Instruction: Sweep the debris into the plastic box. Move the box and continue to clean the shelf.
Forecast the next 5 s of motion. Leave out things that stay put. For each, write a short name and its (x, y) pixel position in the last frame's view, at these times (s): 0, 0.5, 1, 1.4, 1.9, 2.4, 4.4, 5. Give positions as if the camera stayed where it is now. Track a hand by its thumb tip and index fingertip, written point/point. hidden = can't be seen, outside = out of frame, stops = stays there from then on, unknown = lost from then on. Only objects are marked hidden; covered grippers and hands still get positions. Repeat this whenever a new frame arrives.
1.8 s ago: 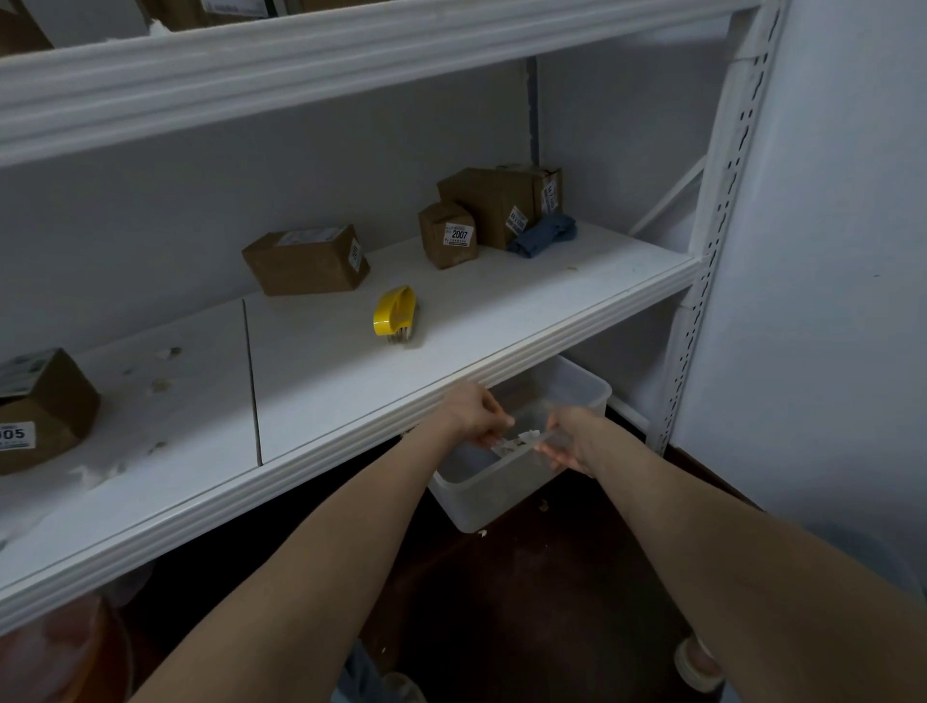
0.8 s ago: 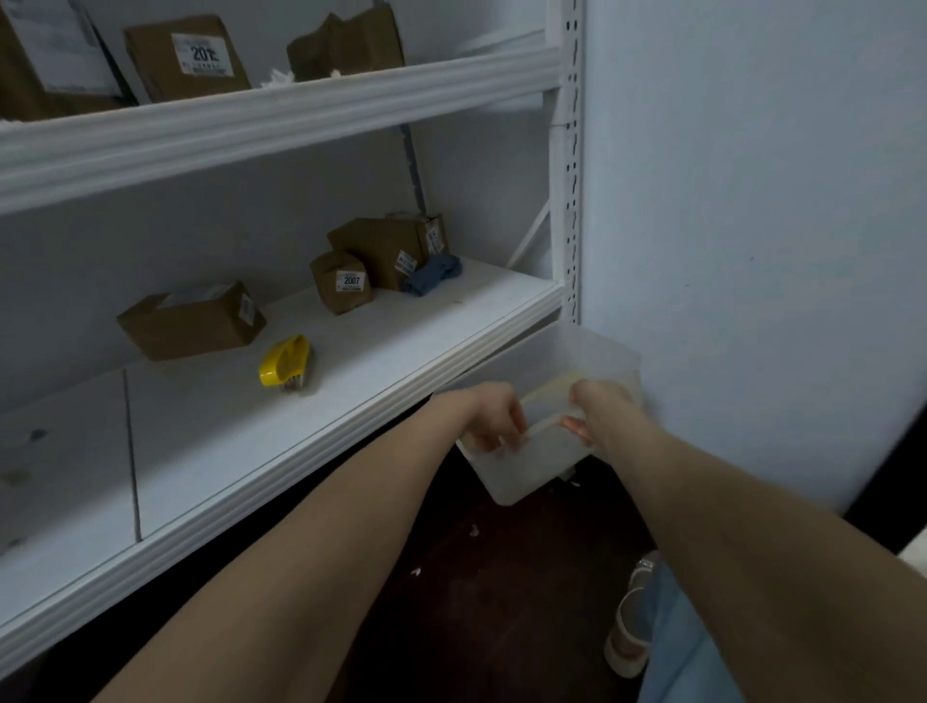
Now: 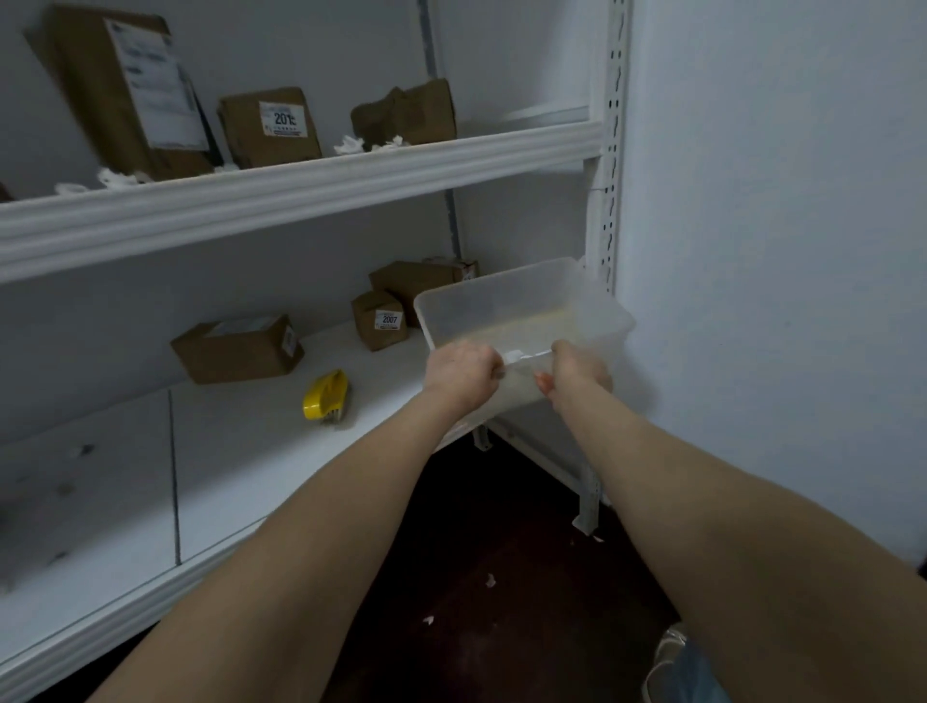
translucent plastic box: (521, 330) (441, 356) stops
yellow scrub brush: (327, 396) (327, 396) (327, 396) (320, 391) (226, 414) (104, 452) (65, 469) (65, 469)
left hand: (498, 362)/(500, 363) (410, 366)/(414, 365) (310, 367)/(311, 353) (286, 396)/(302, 403) (221, 414)/(224, 420) (114, 463)/(112, 463) outside outside
right hand: (550, 344)/(554, 353) (438, 371)/(435, 378) (350, 415)/(344, 421) (299, 403)/(312, 401) (229, 425)/(220, 425) (121, 475)/(113, 467) outside outside

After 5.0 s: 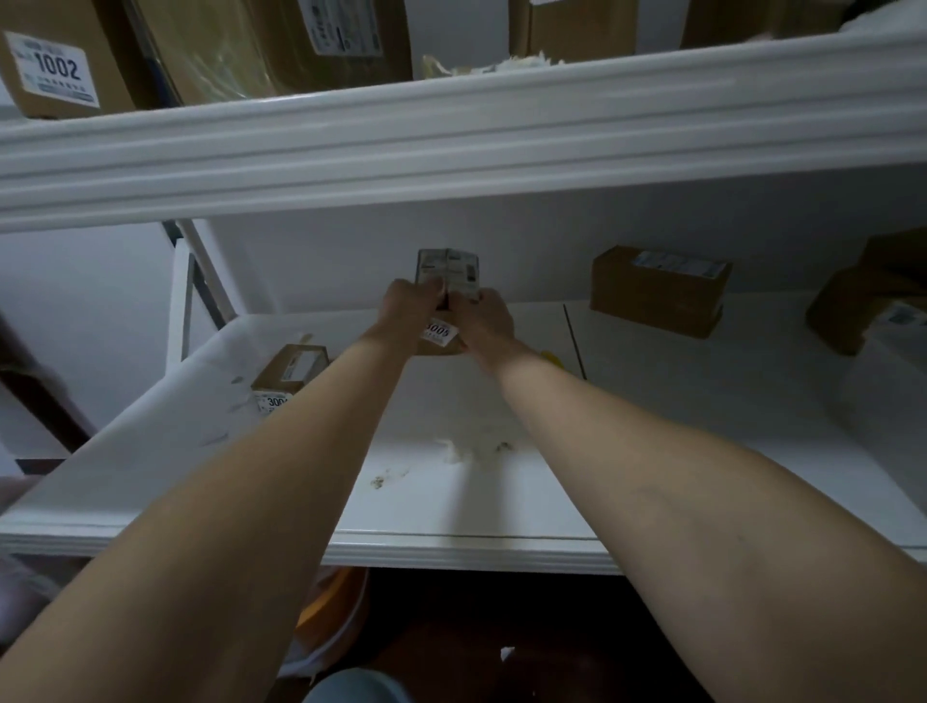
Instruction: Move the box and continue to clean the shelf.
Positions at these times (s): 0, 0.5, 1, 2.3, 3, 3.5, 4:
cardboard box labelled 3005: (445, 300) (644, 330) (669, 352) stops
small cardboard box labelled 3004: (290, 377) (290, 377) (290, 377) (304, 378) (488, 279) (673, 279) (665, 298)
left hand: (441, 282)/(433, 300) (672, 302)/(659, 313) (678, 317)/(676, 326) (287, 361)/(274, 366) (488, 295)/(485, 297) (698, 283)/(698, 277) (662, 295)/(657, 299)
right hand: (448, 292)/(451, 303) (681, 302)/(696, 307) (704, 321)/(741, 307) (313, 373)/(305, 381) (504, 294)/(502, 290) (724, 276)/(711, 276) (736, 276)/(773, 276)

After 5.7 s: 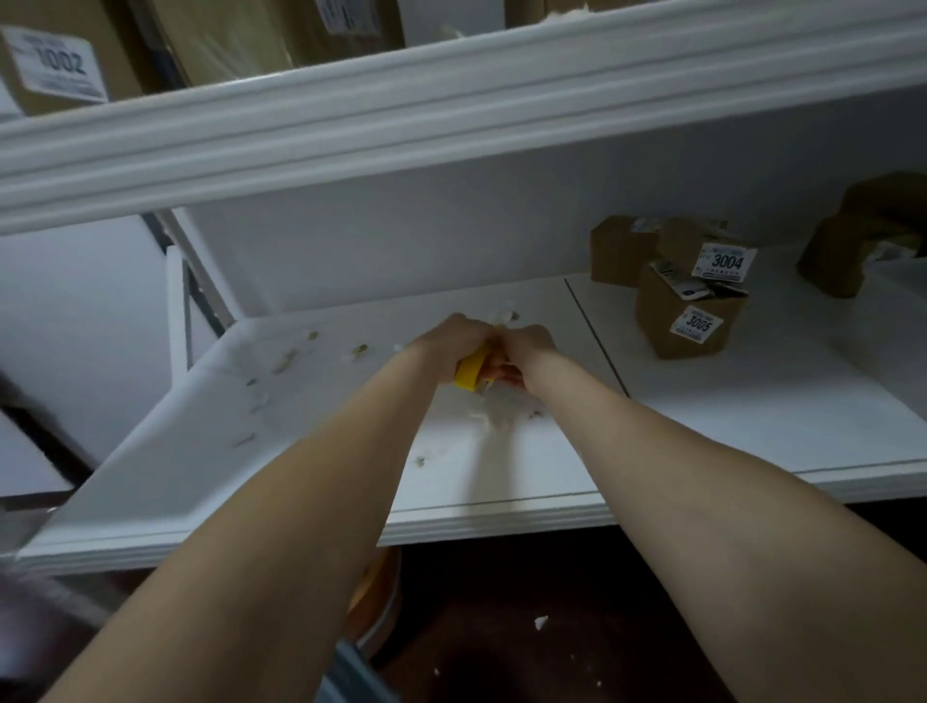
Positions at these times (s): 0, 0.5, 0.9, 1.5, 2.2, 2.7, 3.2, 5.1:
yellow scrub brush: (472, 368) (343, 371) (312, 360) (275, 346) (367, 353) (270, 328) (405, 334) (405, 388)
bunch of paper and peel scraps: (471, 413) (471, 413) (471, 413) (378, 399) (378, 396) (409, 394) (406, 400) (449, 424)
left hand: (494, 341)/(495, 350) (342, 349)/(343, 380) unknown
right hand: (491, 337)/(491, 351) (387, 366)/(390, 369) (384, 376)/(392, 356) (391, 345)/(391, 353) (403, 336)/(400, 331) (408, 331)/(402, 329) (435, 328)/(431, 323) (466, 334)/(465, 345)

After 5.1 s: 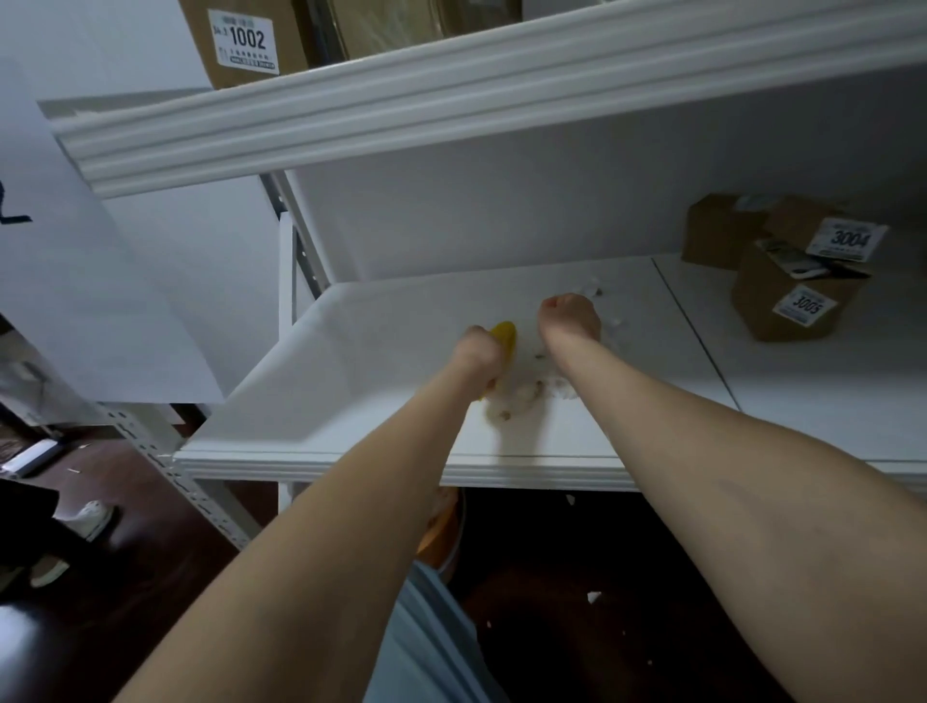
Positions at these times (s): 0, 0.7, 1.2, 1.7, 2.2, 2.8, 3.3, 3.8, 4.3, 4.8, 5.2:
yellow scrub brush: (501, 345) (543, 344) (545, 351) (466, 371) (459, 325) (522, 286) (569, 294) (617, 302) (533, 294) (541, 302) (537, 279)
bunch of paper and peel scraps: (536, 384) (580, 358) (574, 367) (584, 360) (584, 360) (584, 360) (584, 360) (590, 359) (586, 374) stops
left hand: (495, 334)/(498, 361) (554, 355)/(555, 364) (548, 352)/(553, 380) (495, 373)/(495, 378) (466, 337)/(460, 338) (516, 298)/(519, 308) unknown
right hand: (558, 301)/(553, 313) (613, 305)/(606, 315) (602, 315)/(595, 325) (592, 317)/(587, 326) (649, 318)/(651, 334) (641, 323)/(643, 322) (635, 321)/(641, 314) (633, 312)/(633, 328) (654, 331)/(660, 338) (653, 323)/(654, 328) (644, 307)/(642, 304)

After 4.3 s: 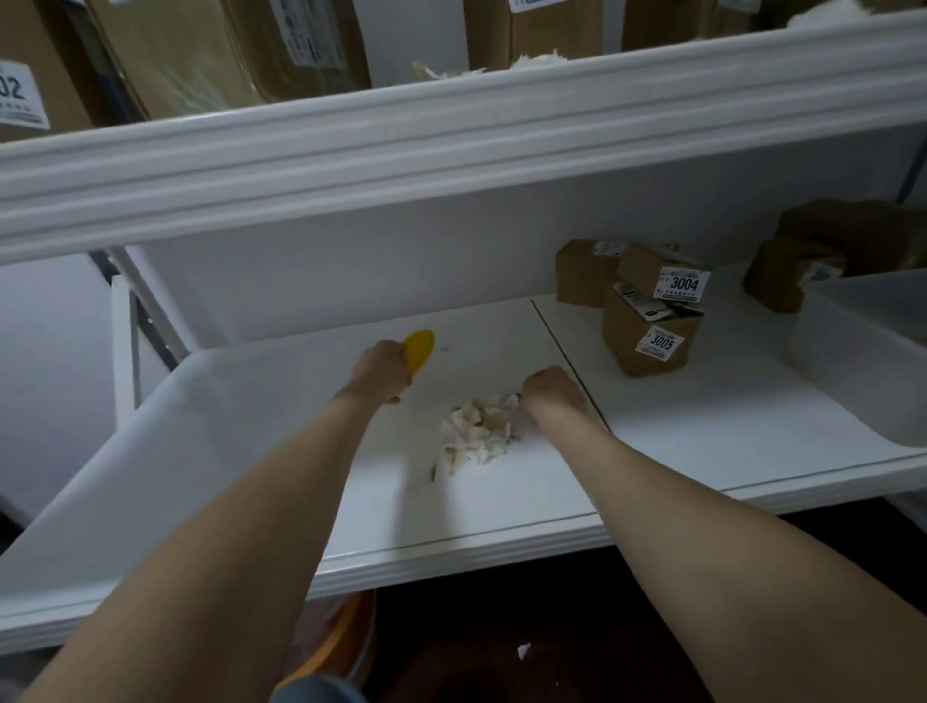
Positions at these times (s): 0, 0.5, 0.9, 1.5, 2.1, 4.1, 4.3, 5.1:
yellow scrub brush: (416, 352) (425, 360) (422, 333) (447, 366) (448, 338) hidden (431, 426) (435, 383)
bunch of paper and peel scraps: (479, 431) (479, 431) (479, 431) (479, 431) (479, 431) (479, 431) (486, 418) (498, 425)
left hand: (399, 370)/(402, 368) (407, 372)/(412, 382) (426, 331)/(409, 343) (424, 353)/(433, 361) (433, 356)/(433, 349) unknown
right hand: (537, 379)/(545, 384) (535, 372)/(537, 375) (526, 355)/(524, 351) (528, 354)/(530, 357) (532, 363)/(530, 358) (511, 392)/(523, 382) (517, 400)/(527, 392) (518, 389)/(528, 382)

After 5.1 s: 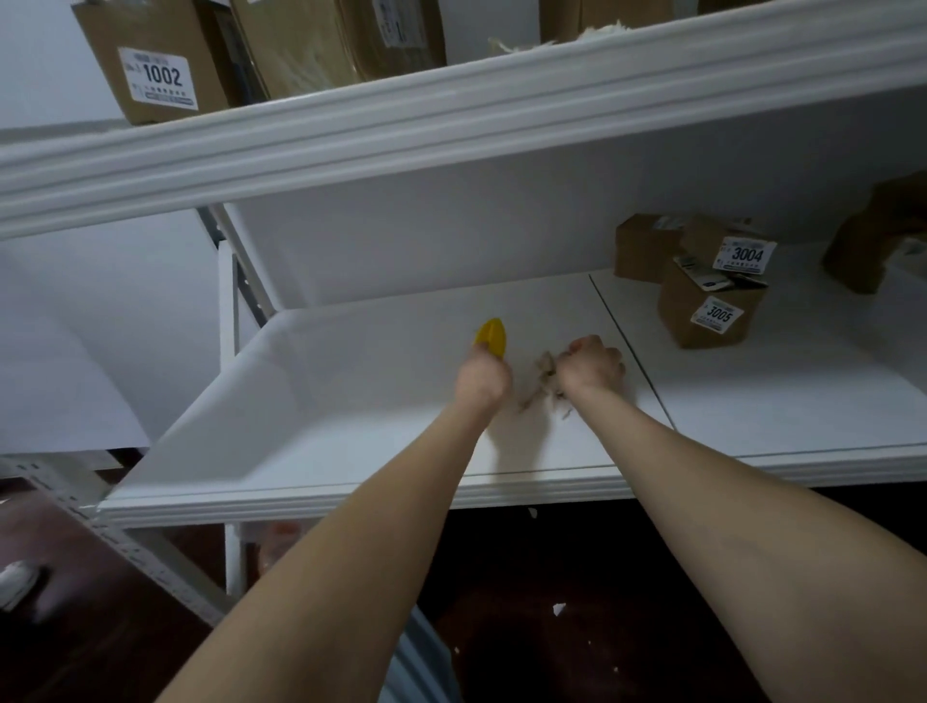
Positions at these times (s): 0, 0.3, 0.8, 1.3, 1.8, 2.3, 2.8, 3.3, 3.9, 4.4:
yellow scrub brush: (491, 341) (354, 397) (496, 347) (512, 326) (569, 329) (513, 311) (513, 302) (530, 311) (499, 337) (505, 352)
left hand: (492, 359)/(488, 353) (400, 389)/(394, 386) (512, 367)/(515, 377) (496, 331)/(501, 351) (553, 326)/(560, 325) (494, 314)/(501, 315) (500, 309)/(502, 315) (515, 313)/(519, 317) (486, 346)/(485, 350) (498, 353)/(493, 376)
right hand: (569, 351)/(579, 347) (550, 349)/(557, 343) (576, 346)/(581, 341) (607, 347)/(610, 339) (627, 343)/(629, 342) (619, 344)/(621, 339) (597, 329)/(595, 324) (599, 324)/(597, 320) (614, 348)/(612, 345) (604, 358)/(602, 362)

